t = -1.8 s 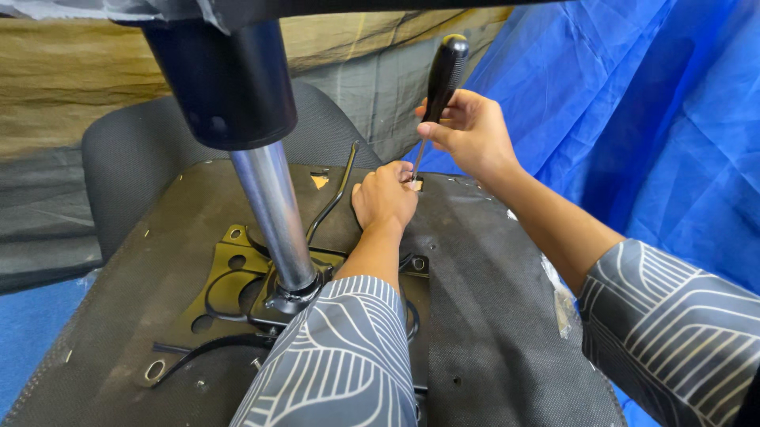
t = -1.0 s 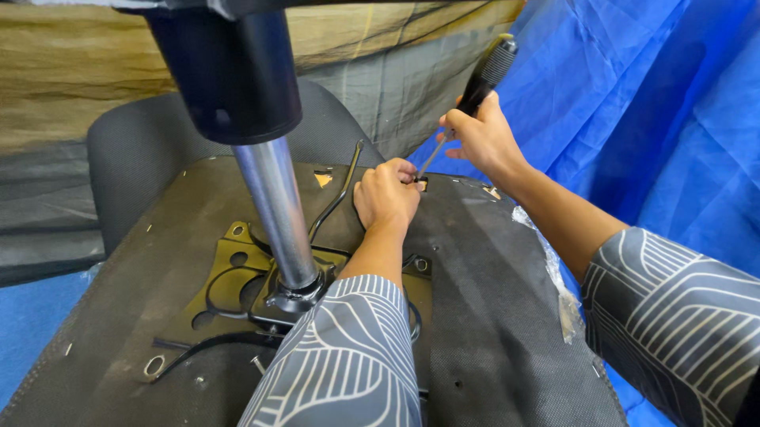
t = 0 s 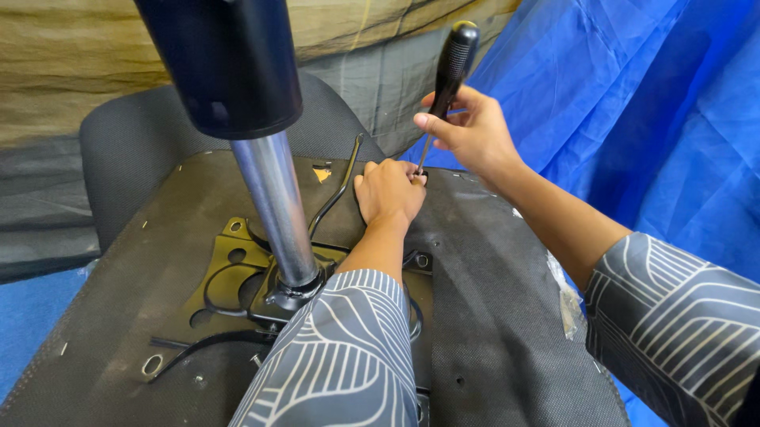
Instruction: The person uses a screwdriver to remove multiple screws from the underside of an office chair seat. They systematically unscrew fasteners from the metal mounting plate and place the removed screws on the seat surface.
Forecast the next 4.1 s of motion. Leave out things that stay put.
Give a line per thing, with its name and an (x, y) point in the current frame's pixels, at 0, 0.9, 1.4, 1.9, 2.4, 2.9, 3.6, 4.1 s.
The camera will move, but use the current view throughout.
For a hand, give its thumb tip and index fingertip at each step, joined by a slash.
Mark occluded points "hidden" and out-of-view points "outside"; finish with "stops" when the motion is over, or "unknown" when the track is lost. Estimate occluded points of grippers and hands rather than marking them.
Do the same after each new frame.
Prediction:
black-handled screwdriver: (443, 97) (455, 95) (428, 99) (442, 97) (447, 98) (453, 97) (460, 95) (436, 91)
right hand: (419, 119)/(426, 105) (437, 117)/(448, 93) (406, 118)/(418, 110) (427, 111)/(434, 98) (434, 109)/(436, 99) (437, 108)/(449, 101) (428, 115)/(457, 91) (425, 114)/(432, 90)

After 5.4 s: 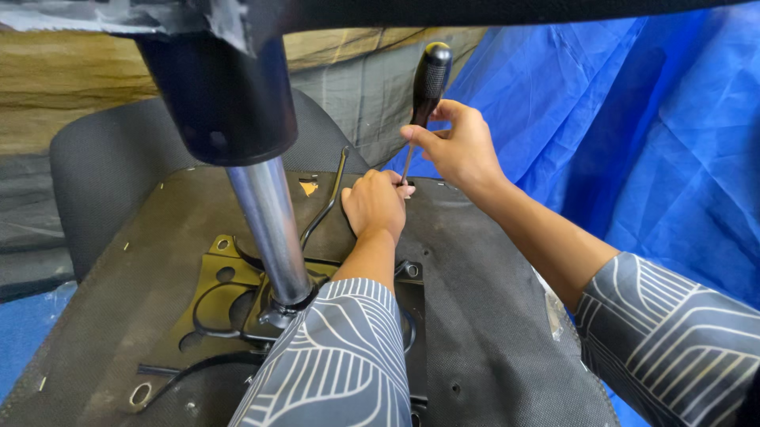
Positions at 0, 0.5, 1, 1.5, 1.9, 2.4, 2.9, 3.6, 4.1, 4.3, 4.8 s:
black-handled screwdriver: (420, 113) (430, 117) (445, 115) (436, 108) (451, 116) (444, 113) (437, 115) (457, 117) (450, 114) (463, 120) (449, 116)
right hand: (406, 128)/(415, 120) (404, 135)/(422, 124) (424, 129)/(434, 113) (421, 116)/(425, 105) (419, 127)/(437, 116) (424, 131)/(442, 105) (404, 120)/(421, 115) (436, 124)/(452, 109) (430, 128)/(445, 103) (445, 128)/(456, 112) (430, 131)/(445, 107)

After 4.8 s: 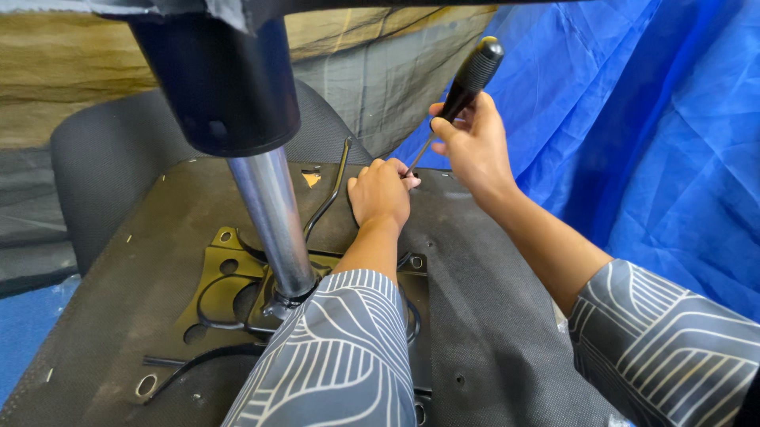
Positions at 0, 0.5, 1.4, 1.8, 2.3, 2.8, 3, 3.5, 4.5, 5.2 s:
black-handled screwdriver: (454, 104) (452, 102) (465, 109) (429, 110) (436, 102) (444, 102) (439, 102) (450, 106) (453, 104) (466, 109)
right hand: (434, 120)/(449, 95) (437, 120)/(472, 90) (448, 115)/(458, 105) (403, 128)/(414, 115) (412, 106)/(425, 110) (422, 108)/(430, 105) (415, 116)/(435, 110) (426, 114)/(435, 101) (428, 125)/(453, 99) (449, 118)/(458, 99)

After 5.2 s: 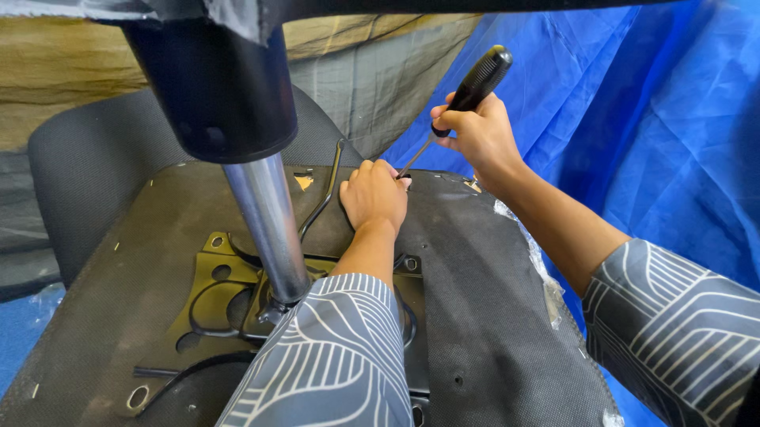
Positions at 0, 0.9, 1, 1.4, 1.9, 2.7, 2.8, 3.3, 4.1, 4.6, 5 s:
black-handled screwdriver: (457, 110) (460, 111) (458, 109) (461, 111) (460, 112) (447, 102) (453, 99) (500, 111) (485, 228) (479, 238) (478, 240)
left hand: (405, 179)/(392, 176) (406, 181)/(395, 176) (408, 181)/(394, 178) (410, 182)/(392, 164) (408, 181)/(372, 149) (397, 179)/(389, 157) (394, 177)/(391, 161) (416, 183)/(416, 173) (431, 407)/(434, 381) outside/(423, 385) outside/(411, 425)
right hand: (441, 119)/(449, 101) (435, 131)/(467, 90) (437, 132)/(464, 90) (438, 126)/(460, 104) (442, 121)/(463, 104) (435, 113)/(453, 84) (442, 108)/(460, 82) (496, 94)/(506, 95) (486, 202)/(476, 209) (486, 216)/(473, 224) (483, 218)/(472, 224)

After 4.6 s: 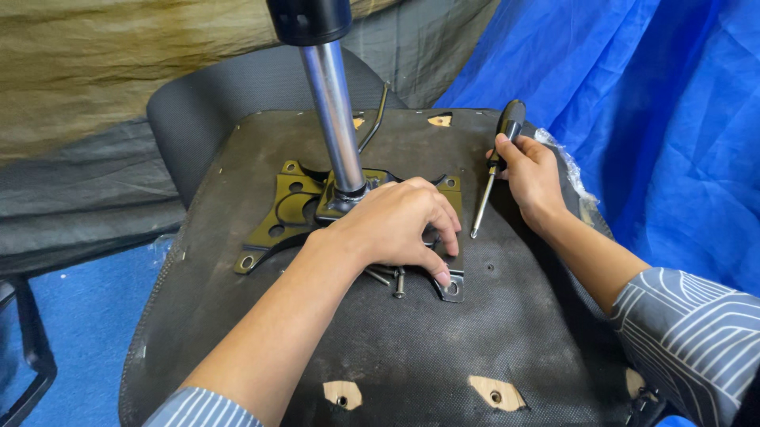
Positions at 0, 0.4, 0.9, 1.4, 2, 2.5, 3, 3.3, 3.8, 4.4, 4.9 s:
black-handled screwdriver: (498, 159) (496, 161) (497, 159) (560, 62) (560, 41) (548, 42) (557, 41) (550, 38) (535, 34) (551, 37) (541, 35)
left hand: (440, 285)/(446, 255) (432, 295)/(437, 278) (460, 242)/(447, 228) (510, 142)/(491, 97) (522, 140)/(498, 105) (525, 141)/(497, 107) (524, 143)/(496, 106) (521, 134)/(497, 109) (496, 112)/(498, 107) (503, 113)/(499, 110) (499, 118)/(494, 109)
right hand: (502, 137)/(492, 148) (499, 138)/(490, 148) (499, 136)/(489, 144) (559, 54)/(577, 43) (557, 39)/(583, 16) (546, 42)/(565, 17) (548, 39)/(578, 13) (533, 42)/(562, 16) (524, 41)/(532, 33) (527, 44)/(550, 31) (525, 44)/(535, 35)

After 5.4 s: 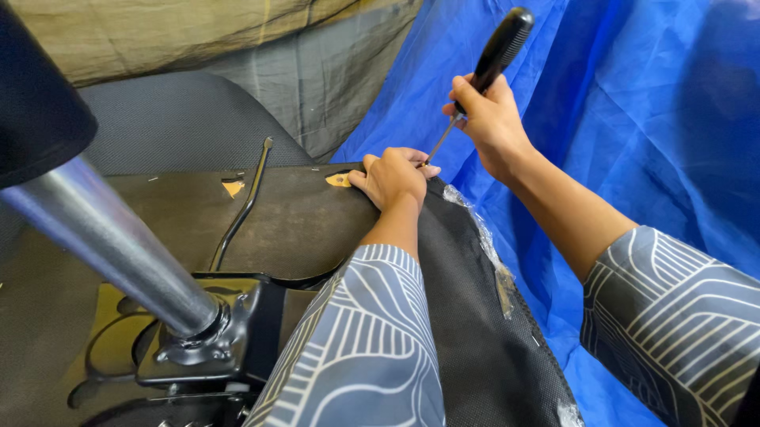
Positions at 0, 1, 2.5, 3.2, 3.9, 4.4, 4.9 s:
black-handled screwdriver: (476, 87) (453, 82) (459, 80) (454, 85) (487, 97) (479, 98) (434, 86)
left hand: (434, 171)/(423, 164) (423, 164)/(424, 159) (430, 160)/(429, 159) (430, 162)/(424, 159) (425, 161)/(425, 157) (421, 161)/(423, 159) (414, 159)/(422, 156)
right hand: (458, 79)/(463, 82) (428, 98)/(461, 75) (442, 95)/(454, 76) (434, 104)/(447, 80) (469, 96)/(478, 89) (453, 107)/(480, 79) (427, 106)/(435, 65)

